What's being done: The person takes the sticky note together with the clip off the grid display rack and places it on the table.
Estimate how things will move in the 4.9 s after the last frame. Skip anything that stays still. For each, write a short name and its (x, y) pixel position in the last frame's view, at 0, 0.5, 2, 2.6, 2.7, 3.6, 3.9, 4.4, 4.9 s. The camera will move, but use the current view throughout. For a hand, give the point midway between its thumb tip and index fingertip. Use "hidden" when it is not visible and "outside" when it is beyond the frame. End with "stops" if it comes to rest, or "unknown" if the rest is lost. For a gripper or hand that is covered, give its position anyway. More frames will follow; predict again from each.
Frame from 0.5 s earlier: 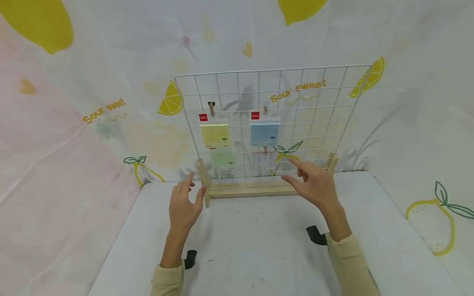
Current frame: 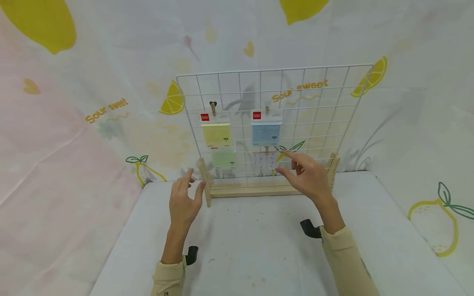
left hand: (194, 177) (193, 173) (189, 163) (190, 157) (190, 155) (192, 149) (193, 147) (193, 144) (195, 143)
right hand: (275, 162) (271, 155) (256, 140) (251, 134) (250, 133) (240, 125) (236, 124) (231, 120) (224, 115)

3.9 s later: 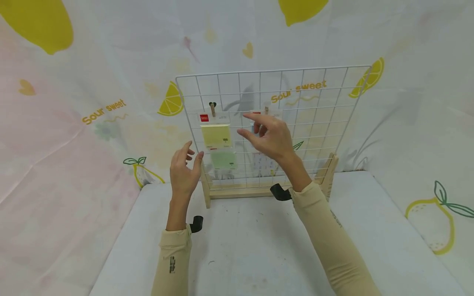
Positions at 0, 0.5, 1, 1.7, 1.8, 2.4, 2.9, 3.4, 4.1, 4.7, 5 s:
left hand: (192, 148) (193, 145) (195, 144) (197, 142) (197, 142) (198, 143) (199, 143) (199, 142) (202, 139) stops
right hand: (236, 124) (231, 120) (224, 115) (220, 111) (218, 110) (213, 108) (209, 107) stops

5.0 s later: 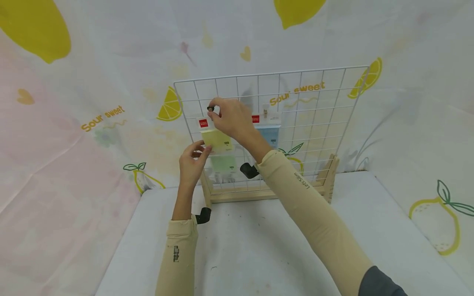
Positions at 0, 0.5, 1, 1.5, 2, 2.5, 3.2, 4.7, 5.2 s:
yellow sticky note pack: (216, 138) (217, 139) (217, 139) (217, 138) (217, 139) (216, 139) (213, 142) (203, 146) (199, 149)
wooden clip with black decoration: (211, 110) (211, 110) (211, 110) (211, 111) (212, 112) (213, 109) (216, 111) (225, 116) (233, 120)
left hand: (204, 144) (203, 146) (204, 146) (204, 145) (204, 146) (202, 147) (200, 151) (189, 155) (186, 157)
right hand: (204, 111) (204, 110) (204, 111) (204, 112) (205, 112) (206, 110) (210, 111) (218, 118) (227, 122)

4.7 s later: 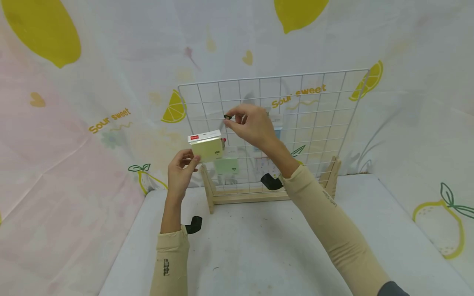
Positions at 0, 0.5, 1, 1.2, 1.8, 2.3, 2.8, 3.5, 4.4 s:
yellow sticky note pack: (207, 147) (202, 150) (199, 153) (198, 154) (193, 158) (190, 164) (189, 168) (187, 175) (184, 182)
wooden clip with black decoration: (227, 118) (236, 121) (241, 125) (242, 127) (248, 135) (252, 141) (259, 146) (277, 153) (296, 163)
left hand: (193, 155) (189, 158) (185, 161) (184, 162) (180, 166) (178, 172) (176, 176) (173, 181) (171, 188)
right hand: (221, 120) (229, 124) (236, 127) (236, 129) (242, 138) (247, 145) (254, 150) (272, 158) (290, 167)

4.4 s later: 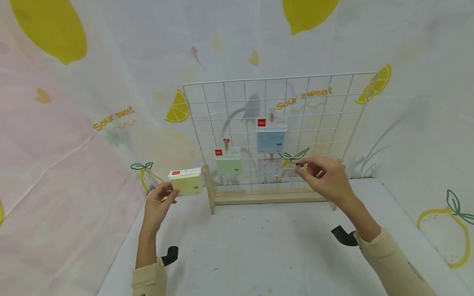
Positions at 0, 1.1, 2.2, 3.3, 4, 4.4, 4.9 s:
yellow sticky note pack: (186, 183) (185, 194) (185, 202) (190, 213) (190, 219) stops
wooden clip with black decoration: (300, 166) (312, 183) (331, 193) (339, 205) (339, 210) (341, 212) (342, 214)
left hand: (173, 188) (172, 198) (172, 207) (176, 215) (177, 220) stops
right hand: (294, 170) (308, 188) (327, 196) (335, 207) (337, 210) (338, 213) (339, 215)

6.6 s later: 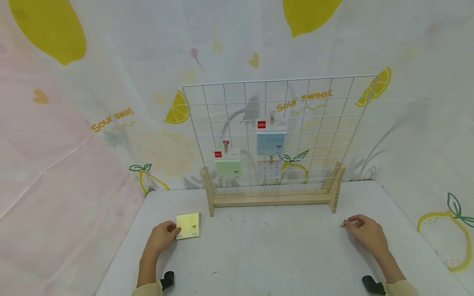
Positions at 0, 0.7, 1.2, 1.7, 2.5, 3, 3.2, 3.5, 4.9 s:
left hand: (173, 231) (172, 225) (177, 217) (180, 213) (184, 205) (186, 201) (187, 200) (188, 196) (203, 189)
right hand: (345, 223) (346, 220) (344, 212) (343, 206) (341, 196) (340, 192) (339, 190) (335, 186) (324, 166)

